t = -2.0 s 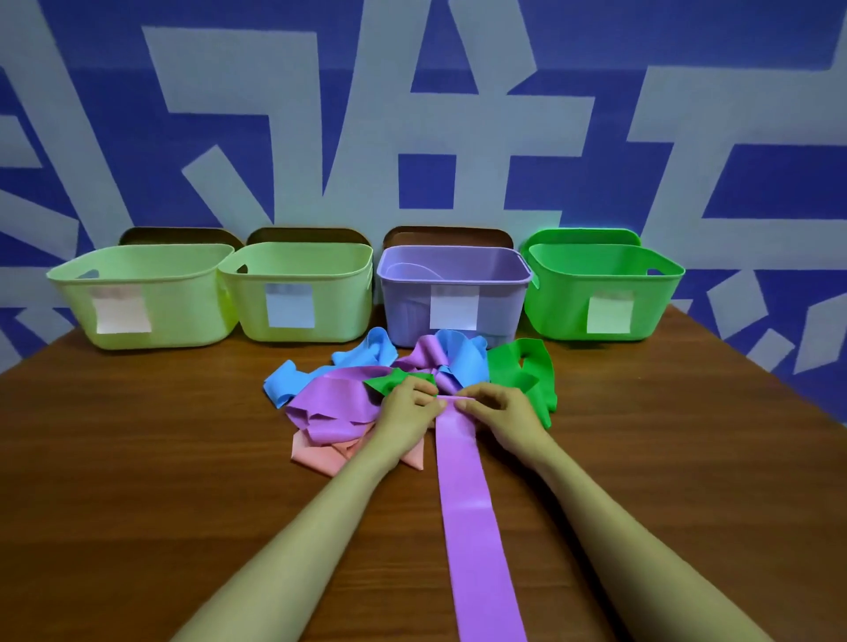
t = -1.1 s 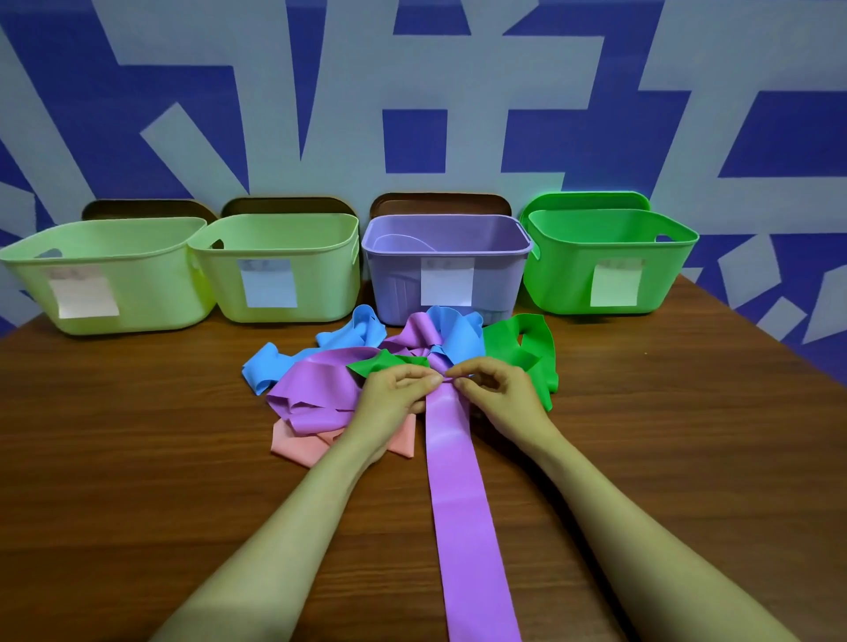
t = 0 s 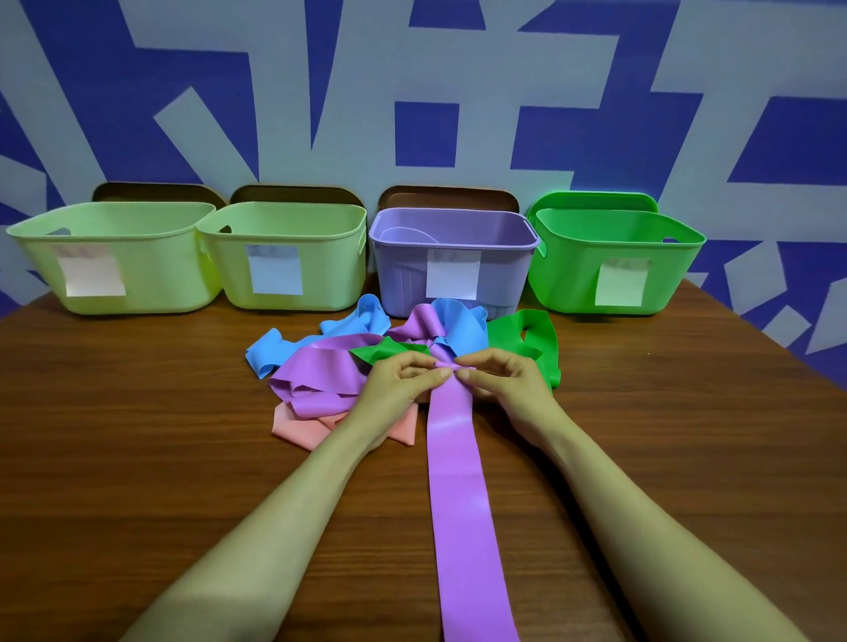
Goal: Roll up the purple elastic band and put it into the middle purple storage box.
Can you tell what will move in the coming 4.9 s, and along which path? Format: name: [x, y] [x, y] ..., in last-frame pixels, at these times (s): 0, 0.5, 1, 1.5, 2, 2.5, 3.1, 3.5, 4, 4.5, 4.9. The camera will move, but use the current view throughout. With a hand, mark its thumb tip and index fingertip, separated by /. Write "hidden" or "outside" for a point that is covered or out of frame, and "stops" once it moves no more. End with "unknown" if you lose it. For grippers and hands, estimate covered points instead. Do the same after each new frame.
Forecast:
purple elastic band: [459, 496] [457, 496] [456, 496] [459, 493] [460, 490] [459, 486] [454, 473] [458, 467] [453, 459] [456, 452] [458, 447]
right hand: [457, 375]/[457, 364] [453, 365]/[451, 362] [455, 373]/[455, 369] [453, 379]/[455, 366] [458, 371]/[454, 367] [452, 388]/[460, 372] [458, 371]/[457, 369] [455, 389]/[461, 370] [454, 366]/[450, 374] [454, 375]/[453, 368] [449, 394]/[452, 370]

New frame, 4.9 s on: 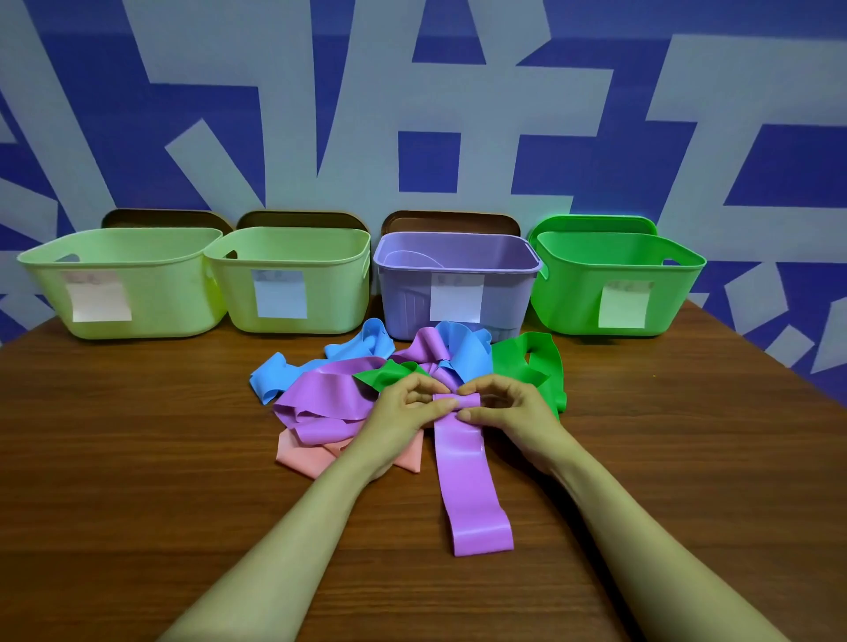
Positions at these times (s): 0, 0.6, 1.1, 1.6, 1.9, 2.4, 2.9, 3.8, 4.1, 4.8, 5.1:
purple elastic band: [464, 474] [458, 452] [453, 449] [458, 453] [461, 445] [447, 439] [457, 440] [458, 430] [463, 428] [459, 409] [457, 409]
right hand: [455, 419]/[458, 395] [467, 391]/[467, 388] [468, 388]/[468, 385] [458, 422]/[472, 402] [461, 398]/[467, 383] [464, 396]/[454, 379] [455, 404]/[456, 392] [457, 418]/[457, 385] [464, 395]/[458, 394] [459, 413]/[459, 380] [462, 394]/[460, 397]

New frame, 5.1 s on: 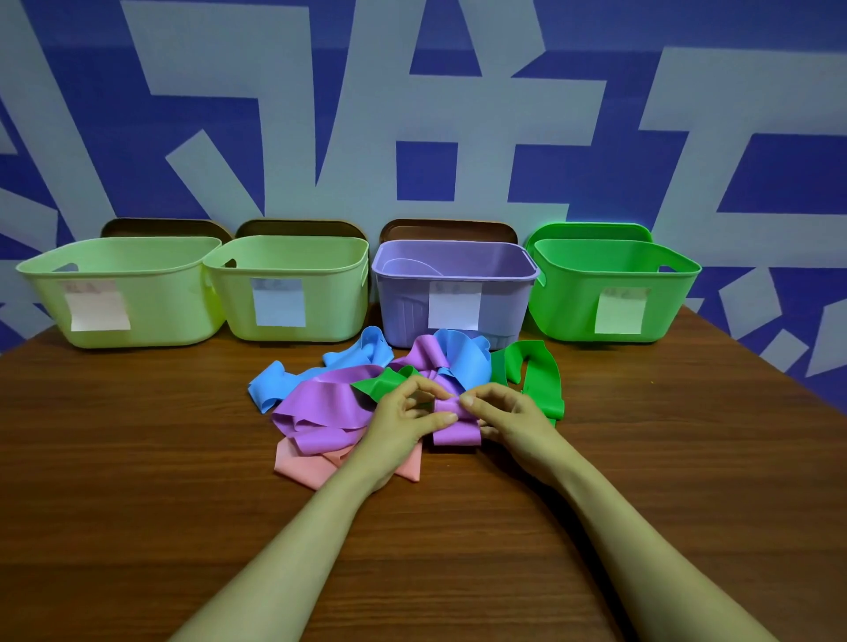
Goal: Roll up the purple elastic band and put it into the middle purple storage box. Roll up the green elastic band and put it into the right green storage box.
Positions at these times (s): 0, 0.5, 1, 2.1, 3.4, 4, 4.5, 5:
purple elastic band: [455, 416] [458, 408] [456, 402] [457, 283] [421, 290] stops
left hand: [457, 418]/[447, 397] [461, 419]/[447, 395] [448, 397]/[445, 393] [448, 304]/[450, 279] [417, 276]/[423, 268] [417, 252]/[420, 262] [394, 130]/[398, 136] [378, 345]/[378, 330]
right hand: [461, 401]/[459, 404] [463, 408]/[464, 393] [466, 397]/[465, 385] [459, 293]/[469, 276] [417, 301]/[427, 297] [426, 273]/[437, 282] [463, 137]/[477, 132] [426, 321]/[441, 299]

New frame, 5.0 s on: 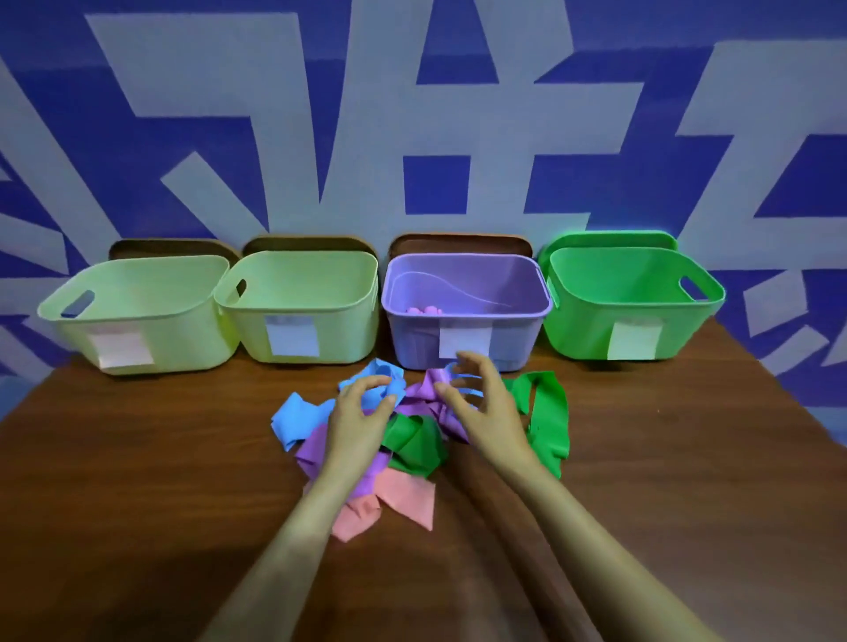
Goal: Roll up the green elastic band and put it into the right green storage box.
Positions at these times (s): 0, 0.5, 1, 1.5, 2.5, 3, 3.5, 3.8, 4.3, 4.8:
green elastic band: [414, 442] [413, 471] [442, 462] [461, 501] [440, 408] [479, 426] [475, 404] [462, 409] [490, 426] [438, 462]
crumpled purple elastic band: [337, 459] [340, 486] [354, 516] [379, 536] [374, 510] [395, 528] [376, 509] [381, 537] stops
left hand: [390, 399]/[390, 383] [395, 486]/[392, 470] [368, 454]/[371, 468] [443, 508]/[453, 464] [364, 406]/[370, 411] [403, 423]/[389, 429] [394, 428]/[370, 401] [456, 420]/[448, 376] [444, 389]/[450, 383] [436, 389]/[442, 392]
right hand: [437, 385]/[451, 359] [427, 481]/[423, 466] [451, 441]/[446, 450] [477, 466]/[469, 476] [492, 384]/[484, 390] [503, 358]/[489, 371] [539, 326]/[525, 341] [490, 342]/[467, 348] [552, 324]/[540, 346] [484, 415]/[472, 422]

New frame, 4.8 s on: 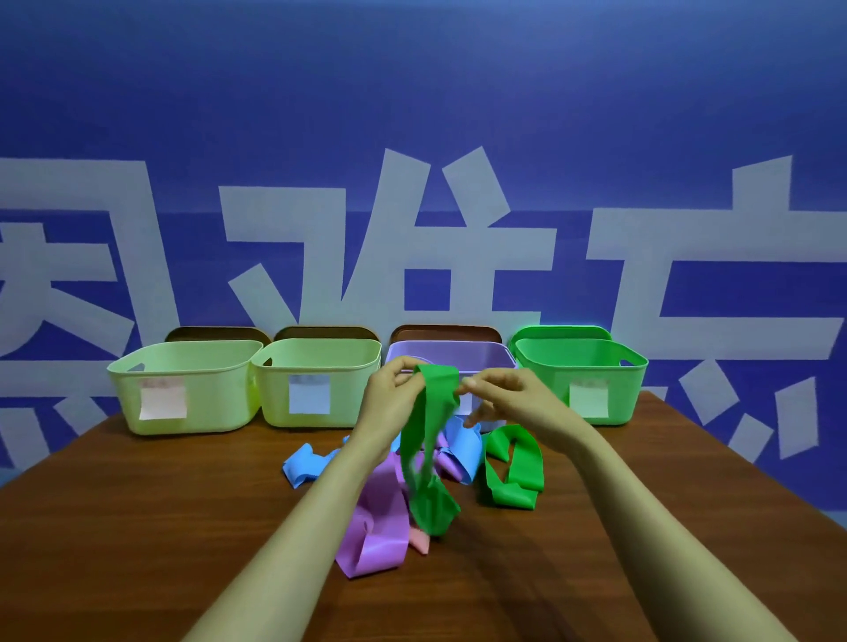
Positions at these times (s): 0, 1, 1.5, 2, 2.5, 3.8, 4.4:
green elastic band: [431, 443] [466, 409] [476, 400] [492, 427] [473, 569] [469, 567] [473, 574]
left hand: [430, 376]/[434, 373] [430, 439]/[447, 407] [475, 453]/[473, 456] [481, 415]/[488, 412] [465, 485]/[449, 465] [454, 463]/[456, 456] [456, 461]/[456, 457]
right hand: [463, 382]/[456, 396] [477, 304]/[479, 308] [493, 288]/[495, 289] [494, 306]/[498, 310] [461, 425]/[467, 432] [467, 458]/[460, 452] [462, 456]/[457, 460]

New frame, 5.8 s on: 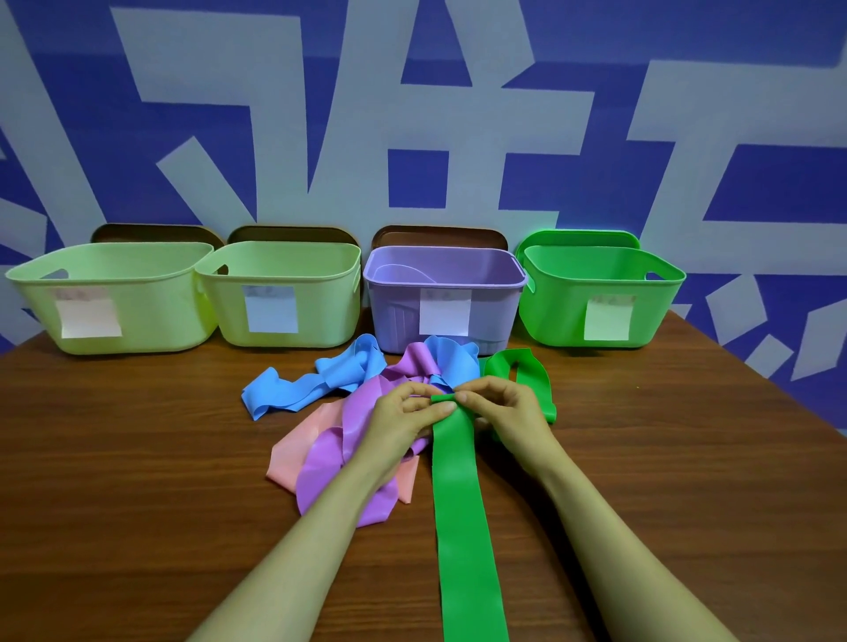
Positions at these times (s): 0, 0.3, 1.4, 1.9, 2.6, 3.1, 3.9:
green elastic band: [461, 514] [464, 518] [457, 509] [456, 507] [454, 498] [454, 485] [451, 469]

